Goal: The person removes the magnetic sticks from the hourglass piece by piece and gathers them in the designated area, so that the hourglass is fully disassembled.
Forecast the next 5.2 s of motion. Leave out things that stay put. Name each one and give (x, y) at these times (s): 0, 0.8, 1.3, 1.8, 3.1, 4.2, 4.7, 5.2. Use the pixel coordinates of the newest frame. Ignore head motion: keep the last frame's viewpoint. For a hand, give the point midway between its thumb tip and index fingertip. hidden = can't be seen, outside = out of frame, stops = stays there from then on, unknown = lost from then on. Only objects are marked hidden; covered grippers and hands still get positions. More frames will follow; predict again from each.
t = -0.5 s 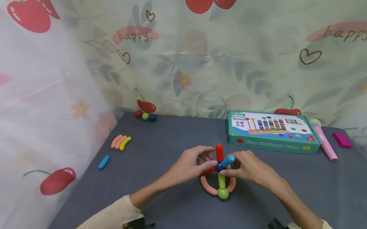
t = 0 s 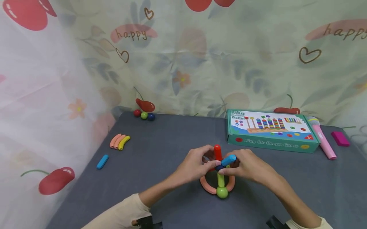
red magnetic stick: (218, 153) (213, 155) (182, 149) (126, 160) (107, 159) (105, 162) stops
blue magnetic stick: (229, 160) (229, 160) (229, 160) (229, 160) (229, 160) (224, 160) (211, 156) (148, 156)
left hand: (218, 157) (214, 158) (186, 155) (128, 163) (111, 160) (223, 161) (212, 159) (149, 158)

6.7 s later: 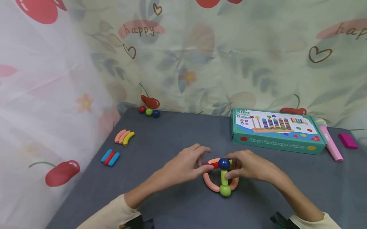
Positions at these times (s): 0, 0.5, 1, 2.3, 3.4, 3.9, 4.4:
dark blue magnetic ball: (224, 163) (225, 163) (228, 165) (219, 154) hidden hidden (156, 114)
left hand: (210, 160) (229, 164) (228, 167) (224, 155) (168, 112) (166, 112) (200, 140)
right hand: (221, 168) (227, 164) stops

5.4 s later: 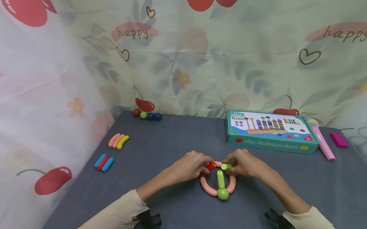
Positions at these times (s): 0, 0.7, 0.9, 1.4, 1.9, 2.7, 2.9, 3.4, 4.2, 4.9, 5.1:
red magnetic stick: (211, 167) (209, 165) (210, 164) (211, 164) (190, 158) (118, 164) (116, 164) stops
left hand: (211, 166) (210, 164) (210, 164) (211, 164) (189, 161) (120, 166) (118, 167) (117, 164) (218, 178) (222, 185) (219, 185)

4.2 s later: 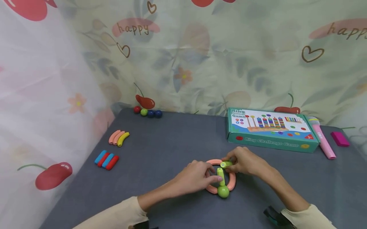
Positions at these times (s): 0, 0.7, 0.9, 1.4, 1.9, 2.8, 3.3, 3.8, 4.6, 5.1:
light green magnetic stick: (221, 176) (221, 177) (221, 177) (208, 168) (157, 158) (117, 163) (117, 162) (116, 164) stops
left hand: (218, 175) (222, 182) (219, 182) (206, 173) (158, 160) (117, 167) (121, 163) (172, 160) (225, 163) (226, 163)

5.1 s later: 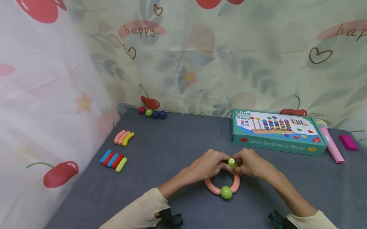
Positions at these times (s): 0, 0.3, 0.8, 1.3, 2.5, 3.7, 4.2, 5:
light green magnetic stick: (232, 163) (231, 161) (199, 158) (151, 162) hidden (126, 168) stops
red magnetic ball: (207, 170) (207, 170) (207, 170) (207, 170) (207, 170) (211, 171) (203, 169) (173, 120)
left hand: (230, 165) (229, 165) (199, 160) (153, 165) (149, 162) (215, 170) (207, 167) (176, 121)
right hand: (227, 168) (226, 168) (226, 166) (226, 167) (227, 166) (214, 174) stops

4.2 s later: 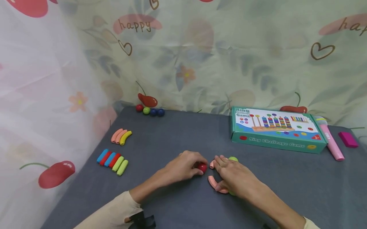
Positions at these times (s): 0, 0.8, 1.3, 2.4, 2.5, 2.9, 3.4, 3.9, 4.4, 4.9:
red magnetic ball: (202, 168) (171, 118) (169, 111) stops
pink curved magnetic stick: (213, 164) (213, 164) (213, 164) (220, 161) (220, 161) (219, 161) (183, 141) (137, 137) (132, 136) (129, 140)
pink and green magnetic hourglass base: (230, 191) (230, 191) (230, 191) (234, 189) (235, 189) (235, 189) (236, 189) (235, 189) (235, 188) (240, 188)
left hand: (205, 166) (174, 119) (170, 112) (216, 161) (216, 163) (212, 162) (182, 143) (137, 140) (132, 140) (177, 150)
right hand: (213, 172) (213, 172) (214, 172) (228, 161) (228, 161) (228, 161) (228, 161) (228, 161) (228, 161) (224, 160)

